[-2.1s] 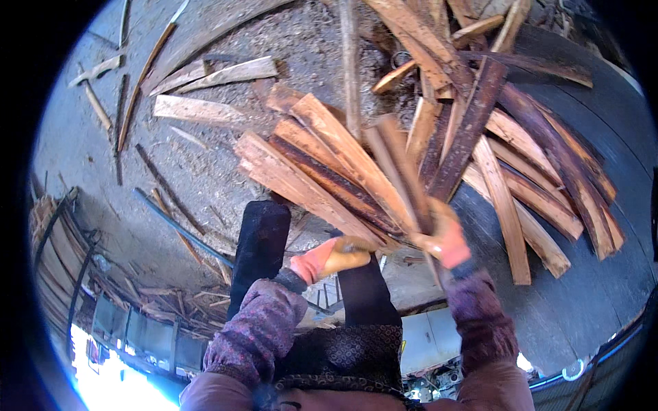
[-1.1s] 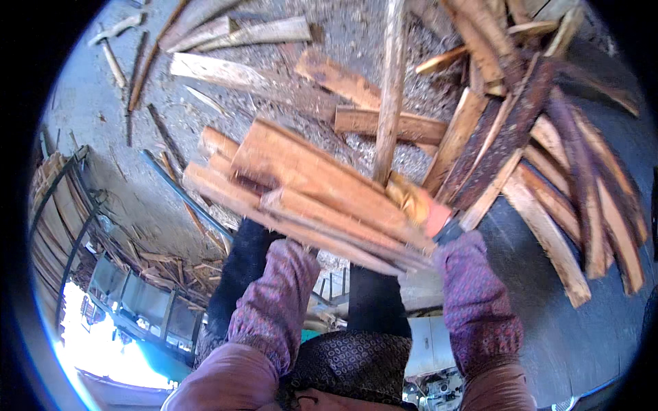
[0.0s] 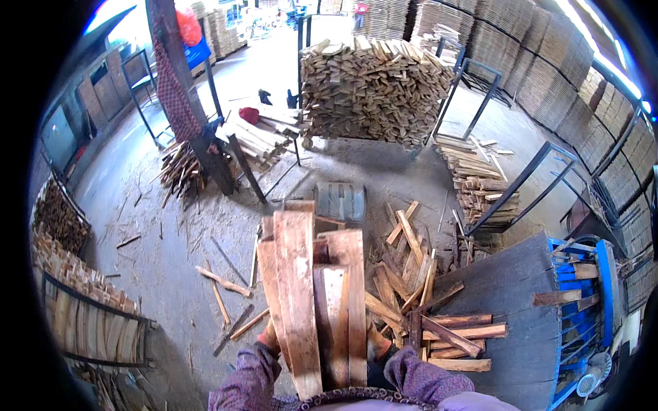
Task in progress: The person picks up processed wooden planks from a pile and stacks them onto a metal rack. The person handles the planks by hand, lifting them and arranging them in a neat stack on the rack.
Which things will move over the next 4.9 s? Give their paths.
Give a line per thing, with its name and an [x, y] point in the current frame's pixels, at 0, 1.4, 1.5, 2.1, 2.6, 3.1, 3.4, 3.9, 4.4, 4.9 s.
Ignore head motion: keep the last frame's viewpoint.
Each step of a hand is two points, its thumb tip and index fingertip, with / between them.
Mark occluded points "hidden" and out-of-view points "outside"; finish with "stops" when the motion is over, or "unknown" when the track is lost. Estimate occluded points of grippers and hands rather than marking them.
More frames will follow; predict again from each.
bundle of reddish wooden planks: [311, 293] [293, 100] [294, 101] [320, 54] [336, 39] hidden hidden hidden hidden hidden
metal scoop shovel with wooden handle: [339, 202] [339, 202] [339, 202] [339, 202] [339, 202] [339, 202] [339, 202] [339, 202] [349, 203] [363, 131]
left hand: [286, 300]/[304, 303] [267, 97]/[280, 101] [268, 99]/[281, 103] [303, 35]/[313, 39] [332, 44]/[329, 33] [331, 50]/[330, 40] [330, 95]/[333, 85] [286, 186]/[291, 184] [287, 188]/[290, 187] [282, 174]/[278, 177]
right hand: [363, 318]/[343, 319] [315, 102]/[304, 107] [308, 105]/[300, 110] [338, 48]/[333, 52] [335, 46]/[342, 44] [351, 111]/[358, 115] [334, 220]/[328, 235] [347, 236]/[340, 246] [359, 232]/[356, 232] [397, 124]/[403, 127]

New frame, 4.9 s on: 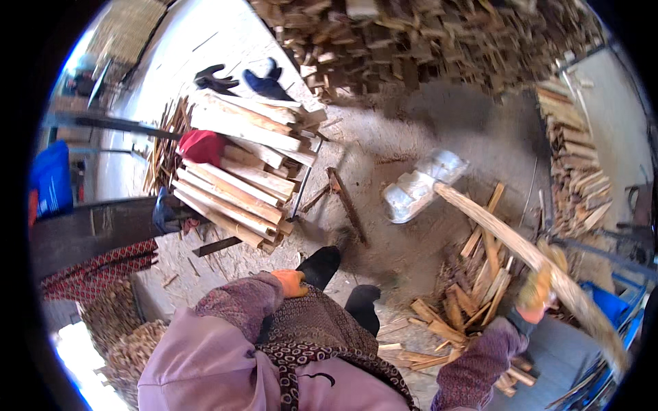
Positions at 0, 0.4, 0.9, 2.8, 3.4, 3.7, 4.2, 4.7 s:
metal scoop shovel with wooden handle: [458, 200] [411, 112] [297, 79] [437, 255] stops
bundle of light and bark-edged planks: hidden hidden hidden [518, 358] [521, 362] [517, 359] [501, 373] [442, 355]
left hand: [308, 290]/[303, 277] [280, 273]/[276, 263] [265, 276]/[264, 270] [514, 360]/[516, 347] [537, 359]/[535, 352] [533, 360]/[530, 352] [510, 377]/[515, 367] [438, 339]/[436, 338]
right hand: [544, 278]/[549, 263] [376, 65]/[394, 54] [257, 103]/[270, 90] [485, 381]/[484, 379] [522, 373]/[520, 376] [522, 370]/[518, 368] [507, 384]/[517, 378] [454, 360]/[465, 347]

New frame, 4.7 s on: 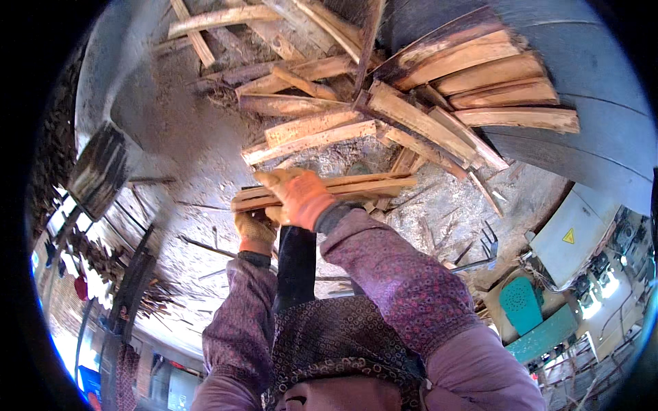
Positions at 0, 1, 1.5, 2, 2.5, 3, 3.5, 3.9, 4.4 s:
bundle of light and bark-edged planks: [324, 190] [313, 174] stops
thin crooked wood strip: [304, 83] [304, 83] [304, 83] [304, 83] [304, 83] [304, 83] [318, 112] [232, 213] [233, 199]
flat plank with dark knot: hidden hidden hidden hidden [285, 111] [285, 111] [285, 111] [285, 111] [262, 140]
left hand: [236, 201]/[254, 193] [347, 209]/[357, 206] [346, 207]/[357, 204] [344, 204]/[355, 202] [351, 209]/[363, 210] [373, 226]/[381, 222] [380, 234]/[388, 222] [379, 239]/[384, 223] [364, 232]/[374, 221]
right hand: [271, 213]/[262, 171] [387, 147]/[402, 116] [354, 131]/[352, 104] [344, 122]/[355, 106] [359, 149]/[368, 126] [346, 171]/[343, 137] [322, 128]/[328, 107] [266, 156]/[265, 129] [287, 157]/[281, 124]

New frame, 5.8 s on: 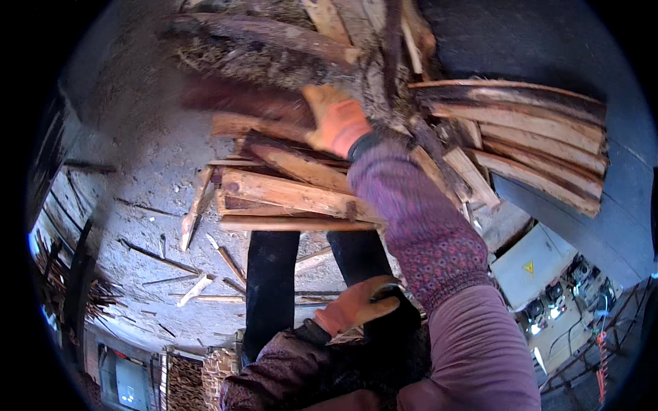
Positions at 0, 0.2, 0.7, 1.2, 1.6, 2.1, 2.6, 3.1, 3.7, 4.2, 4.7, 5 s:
bundle of light and bark-edged planks: [293, 180] [293, 180] [293, 180] [293, 180] [293, 180] [293, 180] [293, 180] [293, 180] [293, 180] [293, 180] [307, 184] [309, 186]
dark bark-covered plank: [257, 101] [283, 211] hidden hidden hidden hidden hidden hidden hidden hidden hidden hidden
wide orange plank: [519, 119] [519, 119] [519, 119] [519, 119] [519, 119] [519, 119] [519, 119] [532, 121] [341, 209] [299, 205] hidden hidden
left hand: [397, 302]/[397, 281] [397, 304]/[394, 287] [392, 308]/[391, 290] [396, 304]/[390, 290] [395, 305]/[391, 291] [396, 303]/[393, 287] [383, 258]/[396, 257] [360, 232]/[373, 230] [369, 250]/[359, 230] [284, 250]/[282, 239] [321, 214]/[323, 204] [314, 209]/[316, 198]
right hand: [312, 132]/[313, 91] [324, 221]/[323, 173] [442, 168]/[458, 152] [395, 163]/[411, 157] [364, 211]/[364, 180] [446, 138]/[467, 131] [409, 273]/[408, 242] [505, 121]/[507, 117] [373, 216]/[380, 198] [335, 158]/[349, 130] [330, 131]/[338, 135] [336, 122]/[333, 134]

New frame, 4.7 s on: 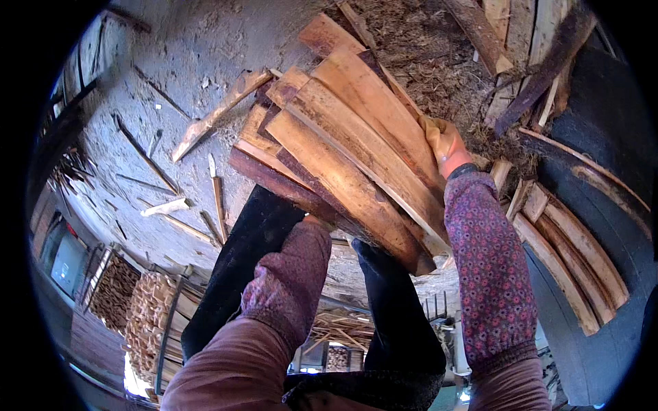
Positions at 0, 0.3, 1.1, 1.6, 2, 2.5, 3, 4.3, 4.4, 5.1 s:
bundle of light and bark-edged planks: [344, 159] [343, 162] [356, 216] hidden hidden hidden hidden hidden hidden hidden
left hand: [348, 199]/[352, 190] [345, 191]/[350, 180] [323, 219]/[335, 201] unknown
right hand: [420, 119]/[419, 127] [431, 113]/[415, 123] [542, 330]/[515, 256] unknown

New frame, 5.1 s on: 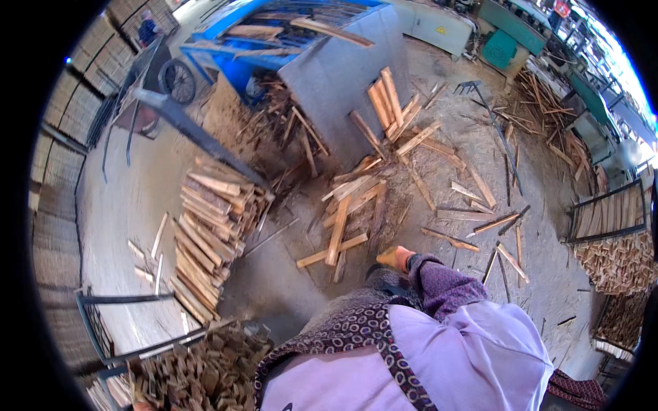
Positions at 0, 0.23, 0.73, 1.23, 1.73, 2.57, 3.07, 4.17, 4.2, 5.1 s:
bundle of pale split planks: [385, 103] [385, 103] [385, 103] [385, 103] [385, 103] [392, 93] [417, 118] [428, 138] [430, 139] [426, 150]
left hand: [136, 360]/[136, 359] [190, 306]/[197, 311] [289, 181]/[283, 188] [365, 83]/[362, 84] [378, 106]/[371, 115] [401, 97]/[398, 95] [416, 109]/[406, 108] [422, 139]/[421, 145] [423, 140]/[422, 147] [416, 154]/[413, 151]
right hand: [377, 260]/[382, 258] [417, 231]/[418, 228] [453, 190]/[448, 187] [470, 140]/[467, 149] [440, 106]/[438, 109] [408, 94]/[404, 94] [426, 115]/[423, 123] [445, 143]/[451, 150] [447, 143]/[452, 151] [440, 137]/[436, 147]

